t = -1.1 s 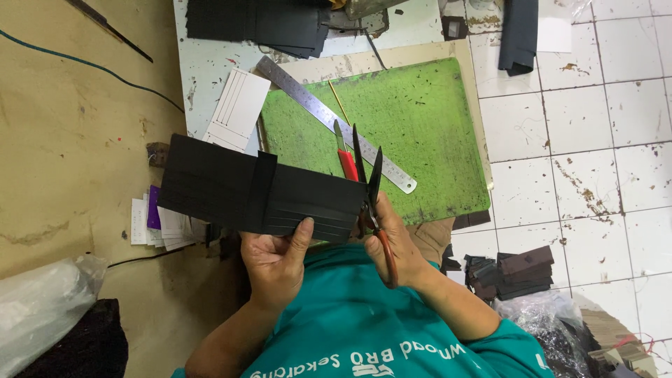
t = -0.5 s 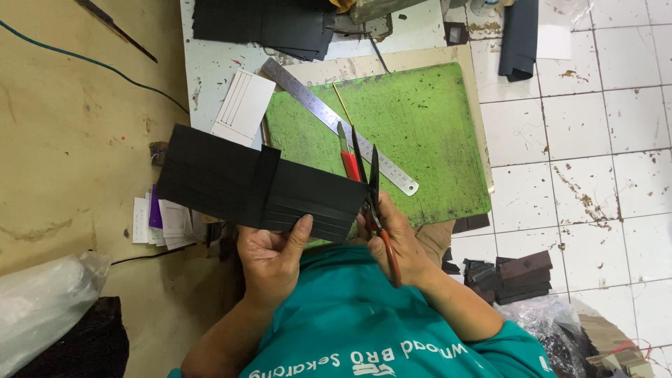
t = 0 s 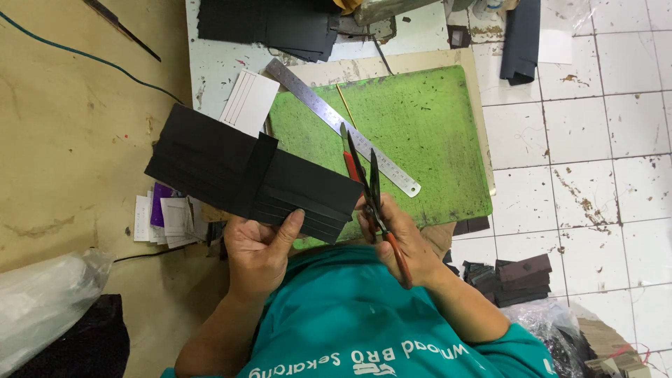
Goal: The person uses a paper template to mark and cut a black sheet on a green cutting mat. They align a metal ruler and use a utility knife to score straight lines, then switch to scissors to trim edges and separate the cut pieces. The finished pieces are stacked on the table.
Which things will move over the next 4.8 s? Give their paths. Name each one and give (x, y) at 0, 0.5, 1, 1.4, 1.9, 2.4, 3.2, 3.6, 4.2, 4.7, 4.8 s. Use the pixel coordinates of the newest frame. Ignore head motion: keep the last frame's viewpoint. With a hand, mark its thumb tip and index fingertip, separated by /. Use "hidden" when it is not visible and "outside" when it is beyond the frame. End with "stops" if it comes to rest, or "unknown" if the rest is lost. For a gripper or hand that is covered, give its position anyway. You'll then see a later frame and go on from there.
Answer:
black wallet panel with card slots: (255, 175) (258, 177) (258, 178) (257, 174) (250, 162) (284, 159) (348, 187) (555, 180) (526, 204) hidden hidden
scissors with orange handles: (376, 213) (372, 214) (372, 214) (375, 214) (384, 217) (421, 142) stops
red utility knife: (352, 166) (352, 166) (352, 166) (352, 166) (352, 166) (352, 166) (352, 166) (352, 166) (352, 166) (352, 166) (368, 173)
left hand: (298, 221)/(281, 189) (299, 218)/(284, 188) (297, 216)/(280, 186) (294, 227)/(279, 195) (292, 216)/(280, 181) (306, 223)/(301, 192) (353, 240)/(367, 221) (359, 207)/(369, 191) (343, 209)/(340, 207) (274, 167)/(266, 155) (274, 168)/(269, 158)
right hand: (382, 244)/(353, 214) (374, 241)/(351, 221) (377, 241)/(352, 222) (379, 250)/(352, 221) (395, 252)/(366, 227) (416, 158)/(423, 132) (382, 199)/(385, 170) (571, 203)/(600, 194) (557, 217)/(583, 218) (370, 202)/(385, 172) (356, 201)/(379, 166)

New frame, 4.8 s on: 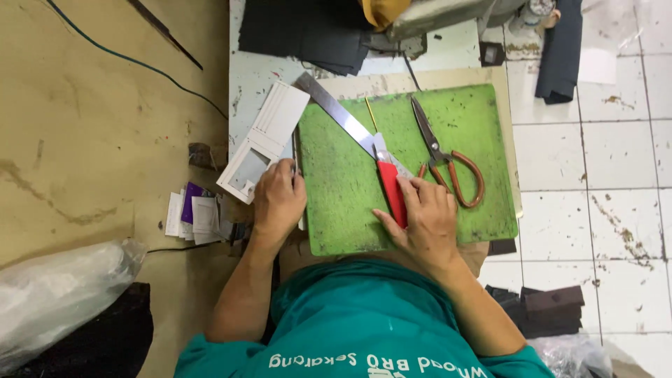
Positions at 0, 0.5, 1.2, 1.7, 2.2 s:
red utility knife: (390, 186) (386, 182) (405, 195) (428, 212) (486, 204)
metal ruler: (362, 136) (374, 150) (365, 150) (414, 142) (436, 135)
black wallet panel with card slots: hidden (302, 17) (304, 32) (297, 30) (363, 189)
left hand: (299, 175)/(295, 165) (365, 78)/(371, 55) (321, 54)/(316, 5) (303, 17)/(295, 13) (373, 170)/(370, 167)
right hand: (375, 213)/(401, 179) (395, 205)/(404, 179) (421, 215)/(428, 195) (438, 227)/(443, 212) (469, 200)/(478, 198)

